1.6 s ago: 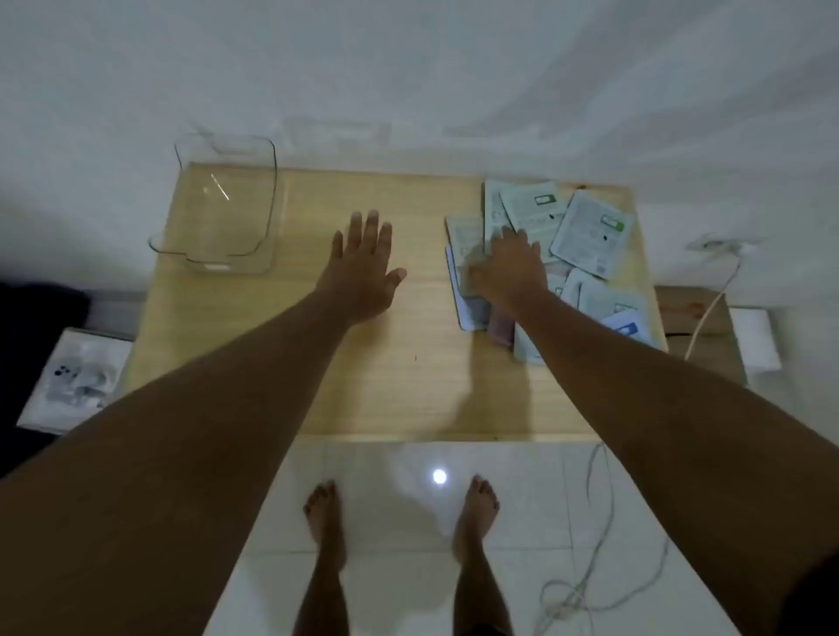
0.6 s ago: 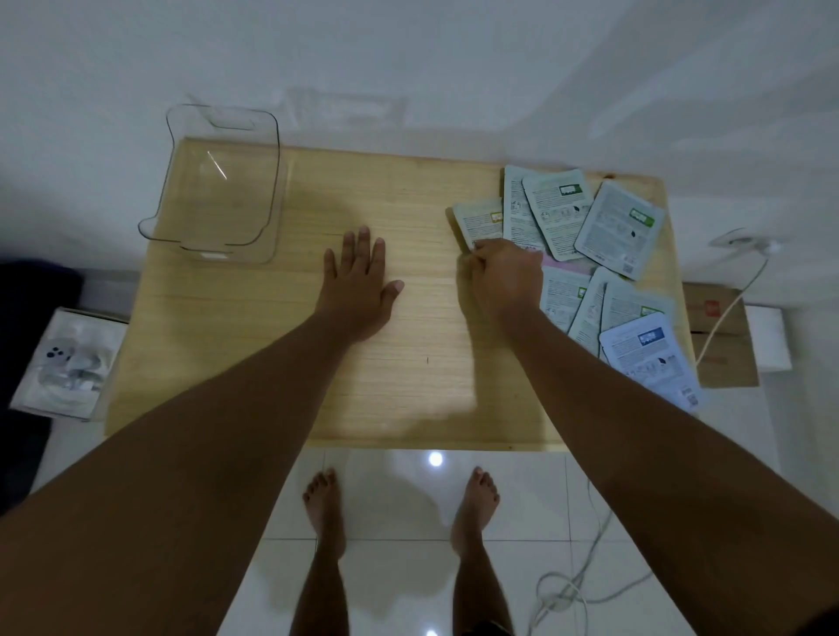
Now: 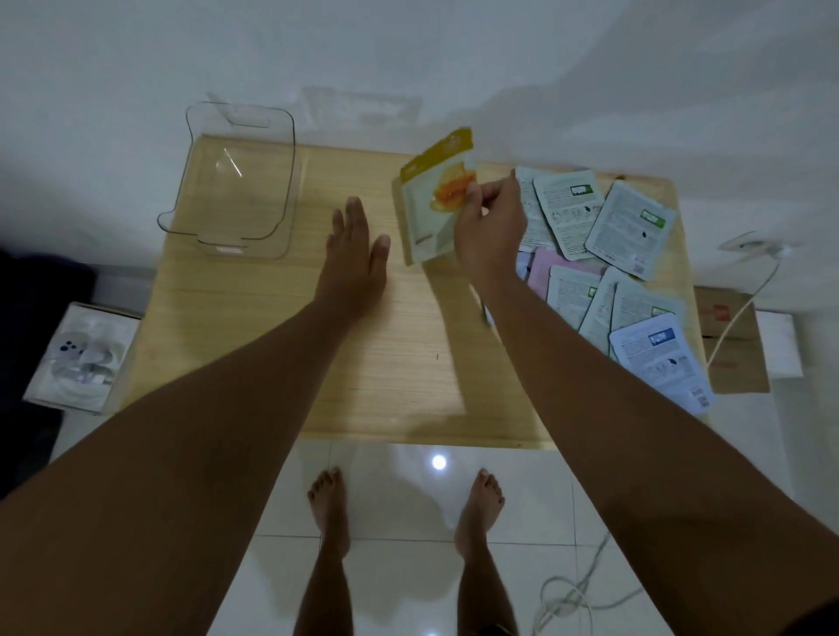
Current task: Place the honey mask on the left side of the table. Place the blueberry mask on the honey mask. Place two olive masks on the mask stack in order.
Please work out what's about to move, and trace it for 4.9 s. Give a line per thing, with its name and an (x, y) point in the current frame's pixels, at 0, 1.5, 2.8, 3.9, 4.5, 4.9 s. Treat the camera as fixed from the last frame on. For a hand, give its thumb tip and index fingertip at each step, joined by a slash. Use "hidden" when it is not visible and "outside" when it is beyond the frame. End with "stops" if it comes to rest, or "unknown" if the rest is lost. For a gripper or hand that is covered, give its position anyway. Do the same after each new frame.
yellow honey mask packet: (439, 195) (411, 260) hidden hidden hidden hidden
blue blueberry mask packet: (490, 308) (469, 218) (422, 264) hidden hidden hidden
green olive mask packet: (531, 212) (531, 212) (527, 206) (417, 259) (425, 259) (425, 259)
left hand: (384, 241)/(353, 205) (394, 282)/(384, 241) (407, 289)/(394, 241) (408, 283)/(389, 231) (414, 285)/(401, 237) (414, 286)/(401, 237)
right hand: (478, 188)/(477, 199) (499, 194)/(481, 200) (519, 230)/(534, 218) (447, 276)/(453, 248) (524, 227)/(542, 200) (556, 226)/(559, 219)

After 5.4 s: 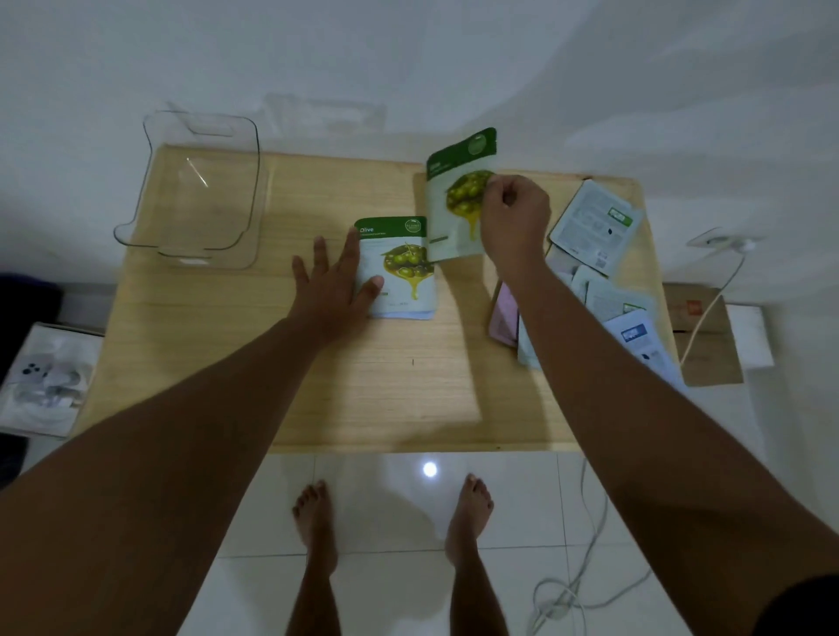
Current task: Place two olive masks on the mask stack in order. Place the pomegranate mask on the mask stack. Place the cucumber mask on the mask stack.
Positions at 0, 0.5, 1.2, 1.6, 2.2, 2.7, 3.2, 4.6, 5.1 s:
green olive mask packet: (460, 195) (392, 277) (398, 277) (398, 277) hidden hidden hidden hidden hidden
pink pomegranate mask packet: (505, 313) (505, 313) (503, 298) (456, 287) (391, 272) (393, 271) (412, 275) hidden hidden
green cucumber mask packet: (534, 328) (534, 328) (534, 328) (534, 328) (534, 328) (534, 328) (562, 325) (397, 285) (410, 281)
left hand: (380, 279)/(352, 232) (384, 291)/(367, 240) (385, 291)/(366, 241) (385, 291)/(366, 241) (376, 274)/(348, 230) (386, 292)/(370, 245) (399, 300)/(382, 251) (399, 302)/(383, 252) (405, 301)/(389, 250)
right hand: (498, 183)/(483, 197) (414, 271)/(413, 255) (495, 273)/(521, 269) (495, 245)/(489, 235) (435, 235)/(440, 221) (431, 271)/(438, 235) (513, 290)/(539, 285) (428, 265)/(440, 229) (527, 247)/(571, 220)

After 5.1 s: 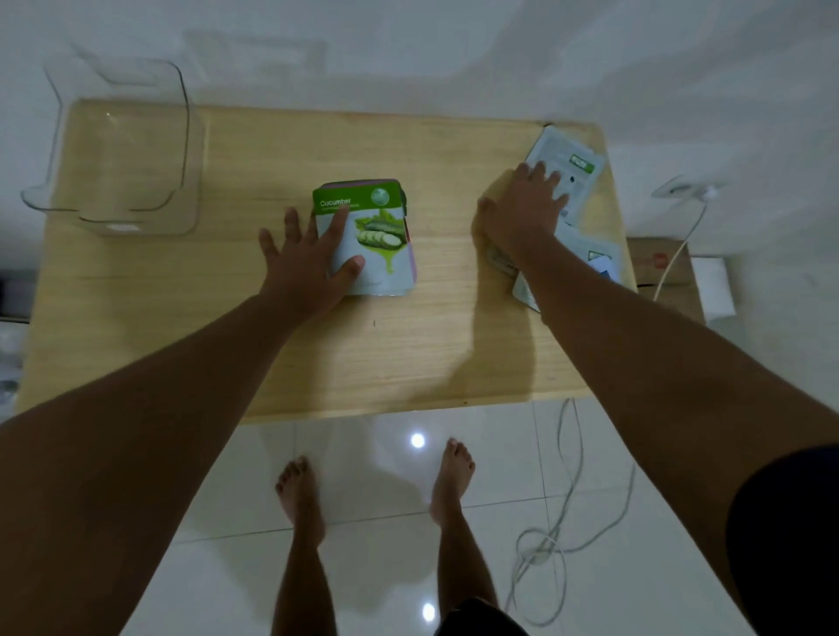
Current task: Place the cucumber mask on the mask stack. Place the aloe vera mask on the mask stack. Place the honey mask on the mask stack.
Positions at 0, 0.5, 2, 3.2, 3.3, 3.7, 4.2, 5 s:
green aloe vera mask packet: (564, 173) (535, 173) (354, 226) stops
yellow honey mask packet: (502, 256) (502, 256) (502, 256) (423, 165) (393, 187) (367, 231) (410, 199) (410, 199)
green aloe vera mask packet: (531, 288) (531, 288) (531, 288) (531, 288) (531, 288) (531, 288) (556, 245) (521, 222)
left hand: (360, 260)/(341, 207) (356, 260)/(335, 208) (350, 251)/(323, 199) (344, 246)/(324, 201) (342, 240)/(325, 201) (350, 249)/(326, 199) stops
right hand: (487, 199)/(531, 168) (512, 189)/(514, 194) (436, 236)/(456, 204) (461, 177)/(454, 172) (444, 194)/(438, 186) (380, 250)/(381, 211) (480, 231)/(521, 204) (513, 230)/(511, 244)

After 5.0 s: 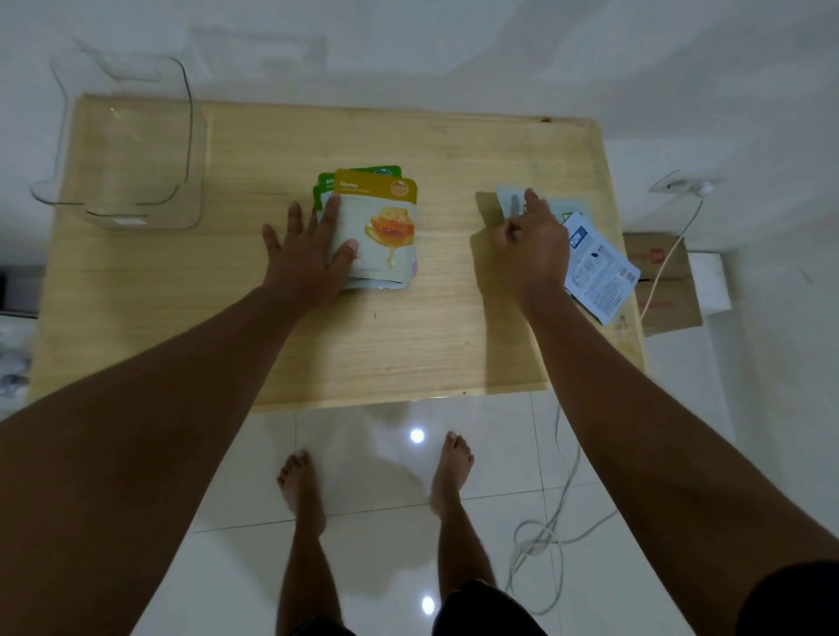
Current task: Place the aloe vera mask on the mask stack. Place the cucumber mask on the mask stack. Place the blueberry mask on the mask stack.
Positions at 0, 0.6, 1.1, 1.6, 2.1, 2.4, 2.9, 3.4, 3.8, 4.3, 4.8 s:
green aloe vera mask packet: (518, 216) (369, 215) (360, 222) (366, 221) (366, 221) (366, 221) hidden hidden hidden hidden hidden
green cucumber mask packet: (568, 212) (568, 212) (568, 212) (556, 220) (536, 213) (481, 172) (365, 204) (349, 220) (355, 213) stops
blue blueberry mask packet: (596, 269) (596, 269) (596, 269) (596, 269) (596, 269) (596, 269) (596, 269) (596, 269) (570, 238) (542, 237) (388, 166)
left hand: (352, 244)/(331, 196) (338, 227)/(313, 186) (352, 241)/(330, 194) (353, 241)/(331, 195) (353, 241)/(330, 193) (351, 241)/(330, 194) (337, 228)/(318, 188) (339, 235)/(331, 195) stops
right hand: (511, 225)/(509, 238) (423, 201)/(414, 196) (373, 237)/(378, 202) (516, 232)/(549, 211) (520, 214)/(522, 223) (493, 162)/(496, 172) (422, 164)/(420, 160) (372, 226)/(373, 188) (506, 244)/(534, 238) (516, 227)/(515, 233) (478, 111)/(465, 124)

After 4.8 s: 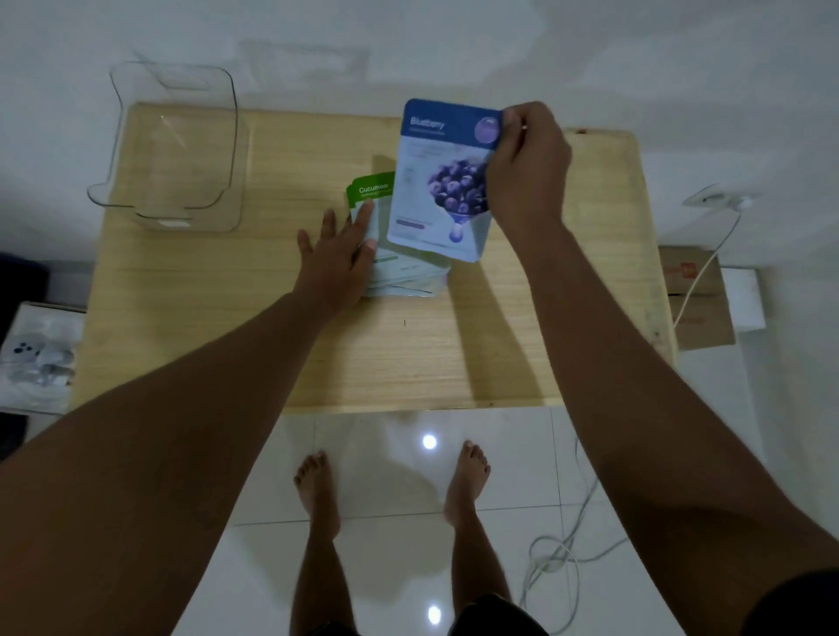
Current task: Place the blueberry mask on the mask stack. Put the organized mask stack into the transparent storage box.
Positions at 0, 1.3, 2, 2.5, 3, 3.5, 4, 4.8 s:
blue blueberry mask packet: (446, 180) (403, 173) (402, 132) (389, 72) hidden outside outside outside
stack of mask packets: hidden (399, 227) (401, 208) (391, 185) (218, 56) (150, 39) (168, 77) (176, 100)
left hand: (370, 242)/(365, 204) (372, 206)/(356, 237) (388, 205)/(387, 207) (373, 193)/(378, 184) (187, 61)/(197, 53) (113, 41)/(95, 15) (150, 93)/(117, 72) (148, 90)/(121, 44)
right hand: (520, 123)/(505, 135) (413, 210)/(453, 213) (406, 196)/(418, 209) (413, 157)/(404, 189) (235, 37)/(218, 40) (176, 56)/(203, 40) (186, 89)/(204, 48) (206, 103)/(230, 72)

